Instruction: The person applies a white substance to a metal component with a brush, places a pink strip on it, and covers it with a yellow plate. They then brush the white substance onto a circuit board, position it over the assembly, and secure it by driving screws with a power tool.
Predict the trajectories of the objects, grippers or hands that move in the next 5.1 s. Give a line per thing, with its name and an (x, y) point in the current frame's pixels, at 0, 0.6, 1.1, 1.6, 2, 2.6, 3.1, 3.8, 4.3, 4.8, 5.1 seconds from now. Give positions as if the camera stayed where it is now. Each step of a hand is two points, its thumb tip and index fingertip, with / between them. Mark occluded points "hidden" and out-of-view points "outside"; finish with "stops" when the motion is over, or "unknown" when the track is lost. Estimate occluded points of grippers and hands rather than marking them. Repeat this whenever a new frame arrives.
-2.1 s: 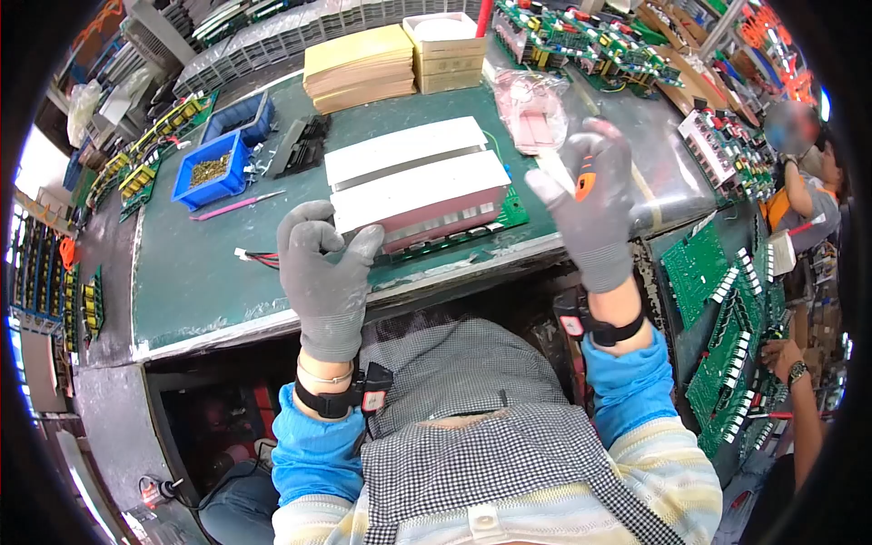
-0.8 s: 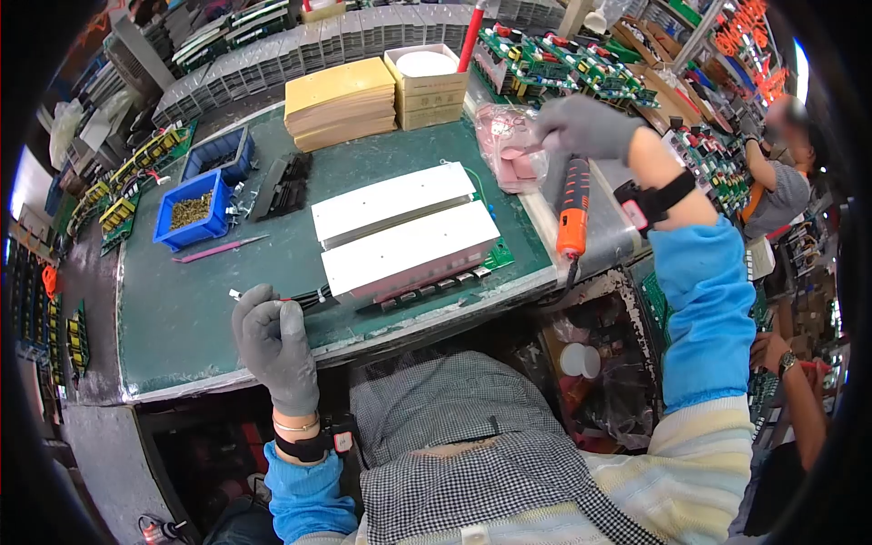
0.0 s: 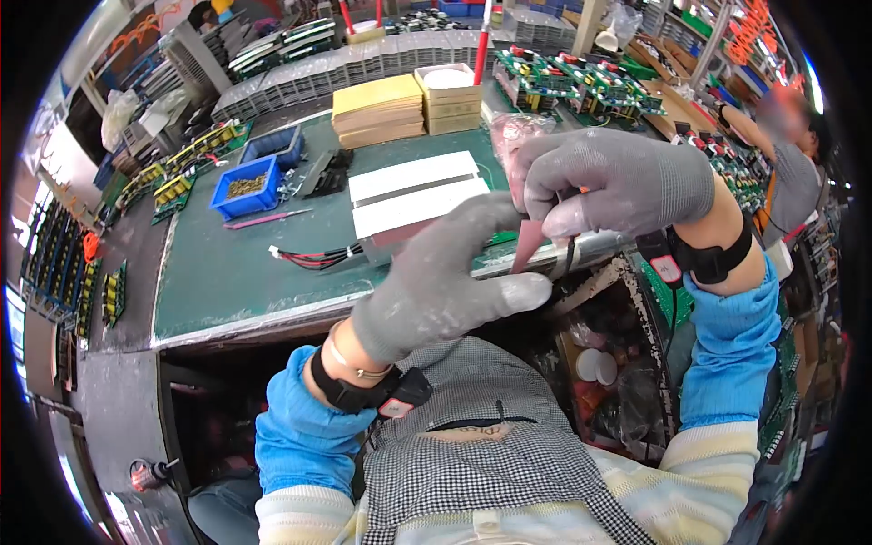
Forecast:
pink strip: (527, 240) (475, 237) (400, 163) (399, 157) (405, 167) hidden hidden hidden hidden hidden hidden
left hand: (540, 294)/(524, 226) (478, 267)/(472, 254) (341, 189)/(347, 179) (354, 167)/(363, 165) (365, 177)/(372, 176) (347, 172)/(360, 163) (376, 192)/(376, 178) (375, 188)/(374, 175) (365, 191)/(368, 173) (326, 150)/(314, 130) (345, 124)/(335, 71)
right hand: (556, 238)/(555, 212) (500, 207)/(503, 199) (466, 146)/(463, 147) (447, 143)/(443, 146) (448, 155)/(445, 160) (465, 141)/(442, 125) (460, 177)/(437, 135) (458, 174)/(431, 127) (458, 176)/(424, 142) (477, 161)/(450, 109) (478, 155)/(448, 109)

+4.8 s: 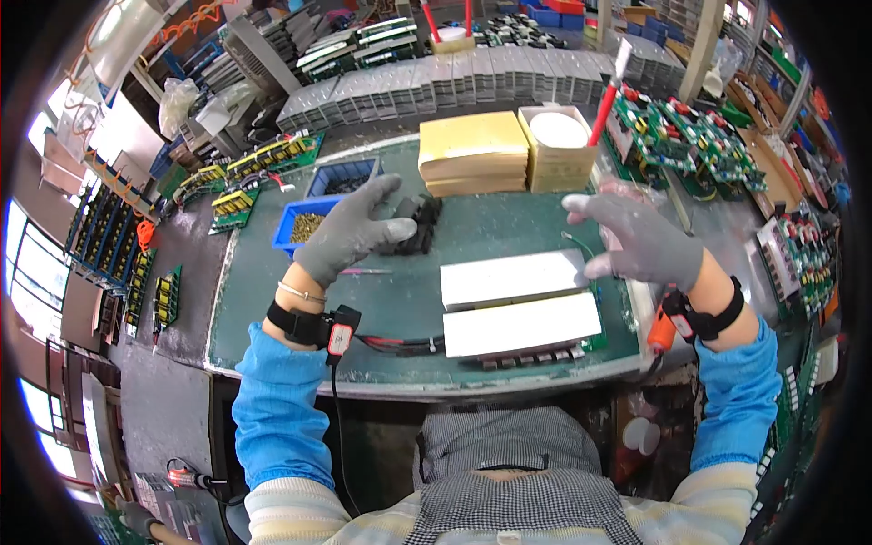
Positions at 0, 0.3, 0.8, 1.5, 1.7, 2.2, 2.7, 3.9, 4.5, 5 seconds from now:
yellow plate: (471, 135) (471, 135) (459, 117) (528, 298) (525, 299) stops
left hand: (414, 229)/(397, 184) (435, 176)/(422, 102) (431, 167)/(396, 100) (490, 361)/(458, 248) (468, 309)/(433, 241) (455, 296)/(440, 254) (339, 195)/(332, 175) (357, 153)/(369, 148) (379, 227)/(403, 238) (376, 231)/(400, 236)
right hand: (591, 274)/(572, 202) (593, 265)/(568, 198) (596, 267)/(573, 199) (595, 316)/(594, 276) (592, 316)/(590, 279) (591, 316)/(588, 277) (607, 295)/(603, 252) (578, 294)/(574, 253) (421, 245)/(390, 199) (418, 247)/(401, 209)

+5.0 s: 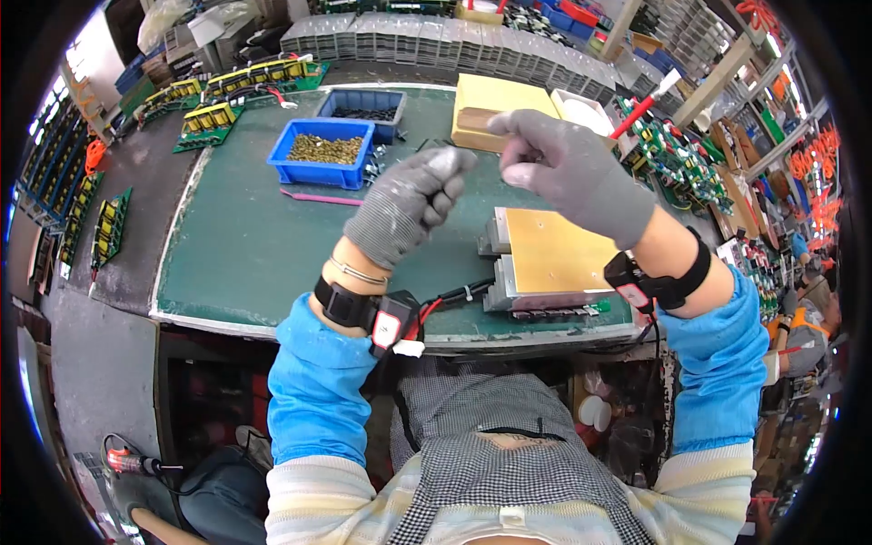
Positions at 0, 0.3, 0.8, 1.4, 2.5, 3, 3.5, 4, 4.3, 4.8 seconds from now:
small black screw insert: hidden hidden hidden hidden hidden hidden hidden hidden (543, 233) (554, 276)
left hand: (448, 152)/(466, 165) (418, 126)/(448, 125) (431, 167)/(455, 168) (498, 186)/(520, 213) (443, 199)/(457, 192) (446, 188)/(468, 194) (470, 192)/(493, 201) (516, 200)/(530, 226) (524, 225)/(537, 246) (454, 203)/(468, 189)
right hand: (514, 174)/(498, 135) (554, 215)/(539, 185) (551, 212)/(546, 196) (565, 230)/(560, 182) (593, 216)/(592, 196) (591, 218)/(590, 204) (587, 221)/(590, 215) (555, 260)/(553, 226) (559, 255)/(559, 228) (563, 264)/(562, 244)

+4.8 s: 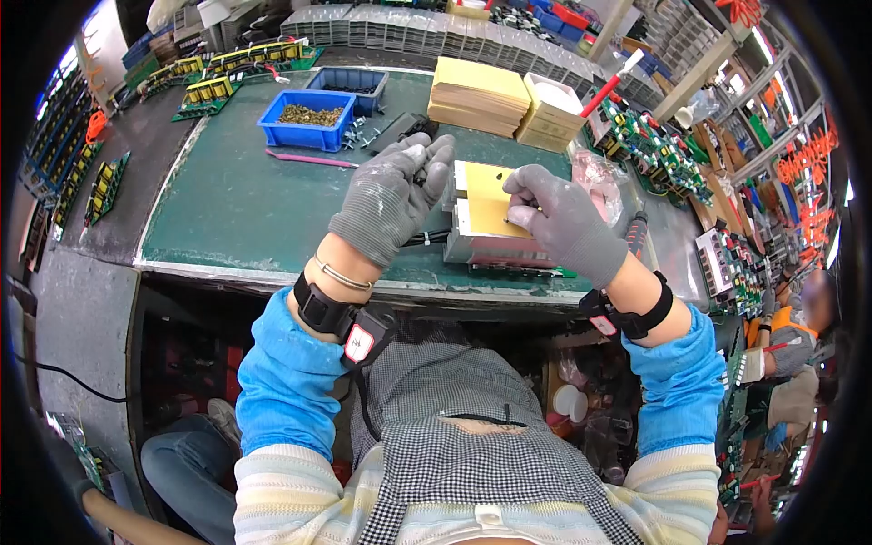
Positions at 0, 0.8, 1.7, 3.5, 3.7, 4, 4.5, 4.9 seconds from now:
small black screw insert: hidden hidden (472, 155) (555, 227) stops
left hand: (413, 147)/(428, 138) (421, 146)/(435, 145) (457, 137)/(473, 167) (353, 82)/(342, 57) (339, 26)/(377, 32) (452, 77)/(490, 106) (683, 324)/(671, 322) (676, 350)/(666, 350)
right hand: (516, 206)/(515, 189) (515, 212)/(511, 201) (489, 161)/(487, 127) (609, 241)/(618, 210) (621, 260)/(630, 232) (625, 315)/(626, 301) (637, 369)/(621, 363) (621, 380)/(609, 376)

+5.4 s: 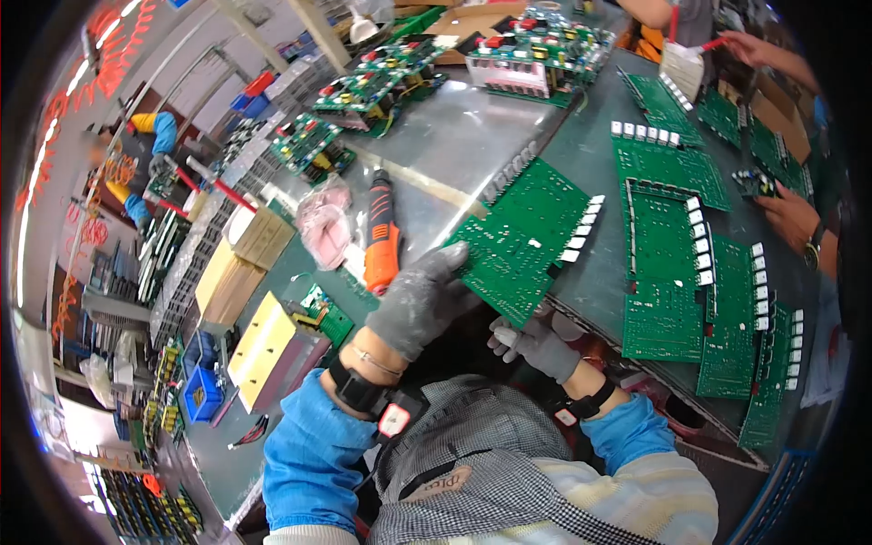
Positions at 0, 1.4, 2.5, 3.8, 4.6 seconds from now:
green circuit board: (526, 234) (180, 357) (206, 395) (214, 394) (196, 369)
red-handled brush: (230, 193) (226, 195) (113, 288) (119, 319) (156, 177)
left hand: (459, 246)/(475, 245) (166, 399)/(169, 376) (176, 400)/(181, 386) (182, 396)/(187, 382) (176, 399)/(182, 375)
right hand: (501, 333)/(494, 332) (251, 215)/(219, 212) (104, 318)/(122, 316) (132, 353)/(144, 337) (140, 204)/(138, 202)

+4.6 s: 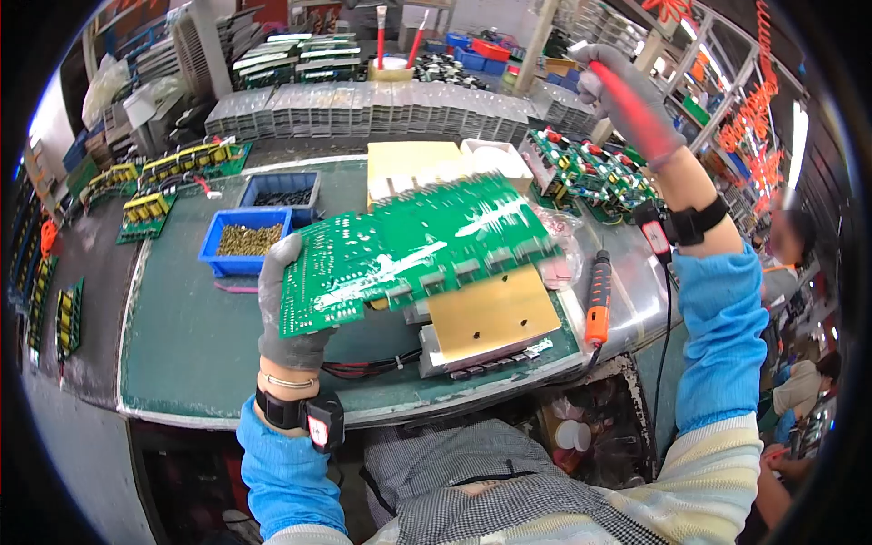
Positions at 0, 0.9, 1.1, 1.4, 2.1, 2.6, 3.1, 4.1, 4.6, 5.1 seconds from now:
green circuit board: (411, 252) (384, 181) (379, 168) (519, 191) (688, 279) (711, 253) (771, 250) (544, 300) (566, 270) (506, 300)
red-handled brush: (627, 102) (546, 149) stops
left hand: (290, 239)/(341, 223) (278, 222)/(321, 200) (271, 233)/(316, 204) (360, 223)/(427, 200) (621, 347)/(637, 318) (626, 350)/(630, 302) (505, 291)/(557, 278) (450, 360)/(399, 241) (470, 366)/(431, 242) (481, 363)/(438, 258)
right hand: (583, 75)/(577, 67) (556, 169)/(544, 164) (546, 207)/(537, 175) (549, 306)/(489, 194) (673, 347)/(640, 301) (734, 358)/(698, 252) (759, 324)/(746, 229) (599, 313)/(570, 240) (608, 305)/(581, 224) (567, 311)/(524, 249)

